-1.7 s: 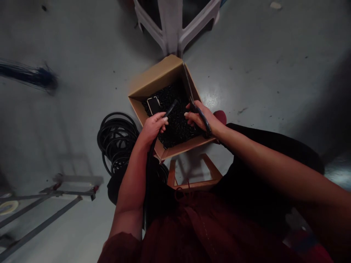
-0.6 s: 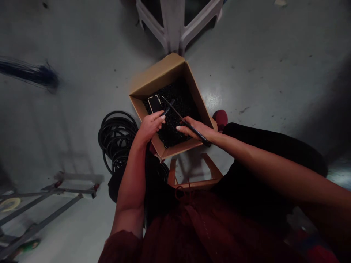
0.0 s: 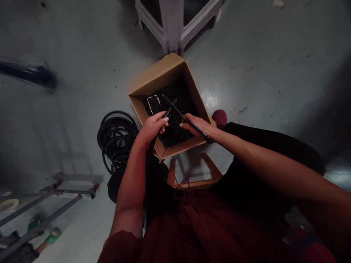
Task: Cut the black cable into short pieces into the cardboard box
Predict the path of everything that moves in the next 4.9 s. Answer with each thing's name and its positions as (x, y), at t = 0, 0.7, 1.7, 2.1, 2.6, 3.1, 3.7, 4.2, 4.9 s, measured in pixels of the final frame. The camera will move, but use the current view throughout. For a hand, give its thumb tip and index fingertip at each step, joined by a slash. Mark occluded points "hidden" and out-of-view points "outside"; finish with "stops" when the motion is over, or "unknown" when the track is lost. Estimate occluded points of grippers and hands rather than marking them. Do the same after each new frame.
long black cable: (167, 113) (165, 116) (157, 110) (154, 108) (158, 106) (164, 110) (166, 111) (167, 114) (166, 111)
left hand: (168, 119)/(171, 114) (166, 123)/(167, 123) (160, 118)/(163, 115) (159, 110)/(157, 102) (159, 110)/(159, 102) (165, 115)/(166, 107) (166, 116)/(168, 109) (168, 119)/(171, 112) (166, 115)/(167, 108)

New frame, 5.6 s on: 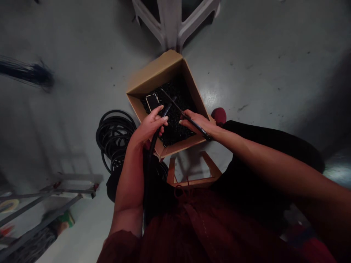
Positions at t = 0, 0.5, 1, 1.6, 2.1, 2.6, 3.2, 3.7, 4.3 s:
black-handled scissors: (185, 115) (185, 115) (185, 115) (185, 118) (186, 120) (186, 123) (183, 116) stops
long black cable: (165, 114) (162, 118) (162, 118) (163, 119) (161, 119) (154, 107) (157, 104) (162, 109) (162, 111)
left hand: (168, 118)/(164, 106) (166, 126)/(165, 126) (165, 125)/(163, 125) (164, 126)/(165, 125) (161, 125)/(161, 125) (159, 112)/(159, 106) (159, 110)/(161, 102) (164, 114)/(166, 109) (162, 117)/(166, 113)
right hand: (181, 122)/(182, 121) (184, 122)/(183, 121) (186, 123)/(186, 122) (185, 125)/(186, 125) (186, 126)/(187, 127) (180, 126)/(183, 130) (175, 122)/(177, 122) stops

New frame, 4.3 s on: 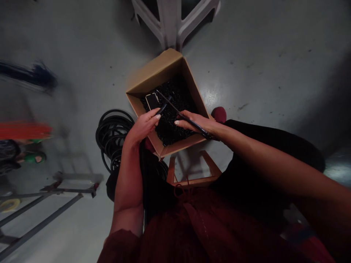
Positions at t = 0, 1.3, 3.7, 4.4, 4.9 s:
black-handled scissors: (183, 116) (185, 118) (196, 166) (197, 161) (187, 162)
long black cable: (161, 110) (163, 115) (177, 175) (184, 163) (174, 160)
left hand: (161, 116)/(165, 112) (165, 118)/(166, 123) (180, 170)/(181, 165) (188, 163)/(188, 160) (175, 161)/(177, 157)
right hand: (176, 124)/(177, 121) (183, 124)/(181, 122) (195, 172)/(192, 167) (197, 169)/(194, 162) (189, 169)/(186, 164)

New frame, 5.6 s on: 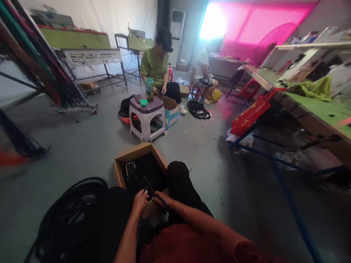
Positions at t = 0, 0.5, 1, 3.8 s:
long black cable: (146, 191) (145, 199) (145, 200) (157, 198)
left hand: (147, 190)/(149, 190) (147, 193)/(148, 190) (148, 195)/(150, 195) (159, 200)/(159, 195)

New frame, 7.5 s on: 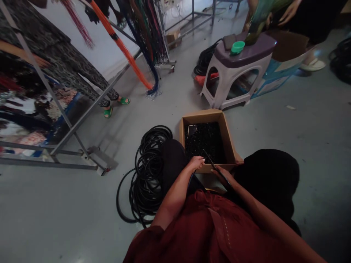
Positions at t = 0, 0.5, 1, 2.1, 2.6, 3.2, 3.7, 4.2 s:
black-handled scissors: (214, 168) (218, 164) hidden (222, 164) (215, 165) stops
long black cable: (202, 160) (204, 161) (211, 168) (207, 159) (202, 156) stops
left hand: (204, 161)/(207, 162) (206, 160)/(208, 161) (215, 170)/(219, 169) (207, 160)/(207, 158) (204, 156)/(204, 154) (204, 157)/(205, 155) (206, 158)/(207, 159) (206, 159)/(208, 161)

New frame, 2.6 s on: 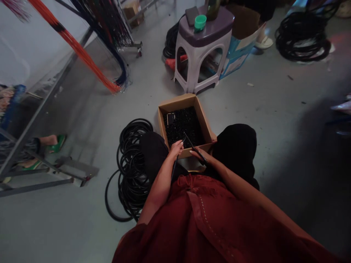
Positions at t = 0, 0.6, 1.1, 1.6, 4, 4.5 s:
black-handled scissors: (194, 149) (193, 149) (194, 149) (194, 149) (202, 146) (201, 145)
long black cable: (182, 143) (182, 144) (183, 144) (184, 144) (191, 156) (191, 152)
left hand: (183, 143)/(183, 140) (183, 144)/(184, 141) (185, 145)/(186, 145) (185, 145)/(187, 147) (195, 157)/(198, 155) (189, 155)/(193, 154)
right hand: (190, 152)/(192, 152) (190, 153)/(191, 154) (191, 154)/(192, 152) (193, 154)/(192, 152) (197, 147)/(198, 147) (197, 148)/(198, 147)

